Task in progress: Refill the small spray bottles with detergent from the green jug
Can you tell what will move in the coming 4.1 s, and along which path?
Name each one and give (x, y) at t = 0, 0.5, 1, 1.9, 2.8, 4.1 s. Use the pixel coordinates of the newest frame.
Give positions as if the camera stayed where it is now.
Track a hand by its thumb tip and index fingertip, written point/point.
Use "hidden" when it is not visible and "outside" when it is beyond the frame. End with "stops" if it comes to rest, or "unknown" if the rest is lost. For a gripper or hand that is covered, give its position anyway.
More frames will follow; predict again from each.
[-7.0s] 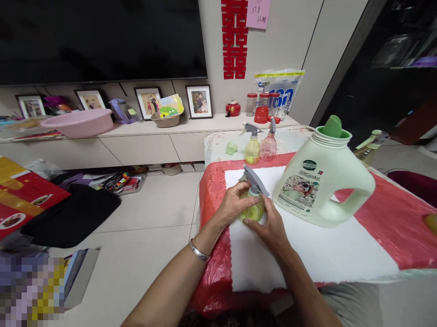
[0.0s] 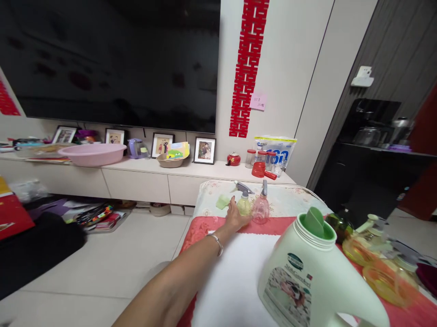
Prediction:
yellow spray bottle: (244, 209) (240, 237) (234, 289) (229, 301) (227, 298) (227, 302)
grey trigger spray head with tube: (244, 189) (241, 208) (237, 240) (235, 248) (231, 251) (239, 257)

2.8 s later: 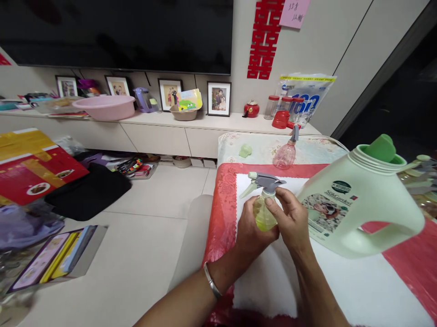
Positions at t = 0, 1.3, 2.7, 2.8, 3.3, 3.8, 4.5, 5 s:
yellow spray bottle: (265, 213) (265, 215) (268, 215) (268, 215) (268, 215) (268, 217) (285, 232) (281, 250)
grey trigger spray head with tube: (267, 183) (274, 187) (282, 187) (281, 187) (281, 186) (281, 187) (284, 177) (269, 188)
left hand: (279, 224)/(260, 198) (281, 228)/(262, 200) (282, 230)/(264, 200) (282, 230)/(265, 200) (283, 231)/(265, 200) (283, 230)/(265, 200) (280, 223)/(275, 203) (271, 202)/(276, 195)
right hand: (267, 198)/(270, 191) (273, 200)/(276, 178) (275, 200)/(285, 174) (277, 199)/(285, 174) (276, 199)/(285, 173) (277, 202)/(277, 178) (284, 263)/(292, 219) (286, 293)/(280, 225)

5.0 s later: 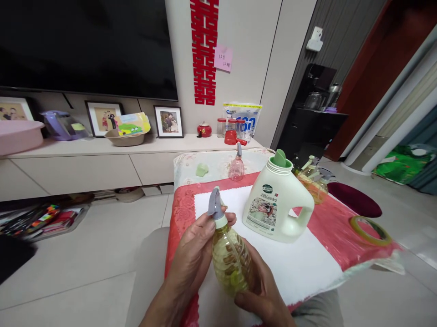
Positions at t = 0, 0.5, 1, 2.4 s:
yellow spray bottle: (232, 261) (238, 259) (265, 254) (234, 230)
grey trigger spray head with tube: (216, 204) (199, 184) (198, 173) (214, 198)
left hand: (215, 219)/(223, 209) (208, 192)/(205, 190) (201, 175)/(193, 177) (245, 238)/(230, 211)
right hand: (240, 302)/(234, 236) (243, 297)/(244, 238) (273, 284)/(266, 235) (268, 252)/(267, 236)

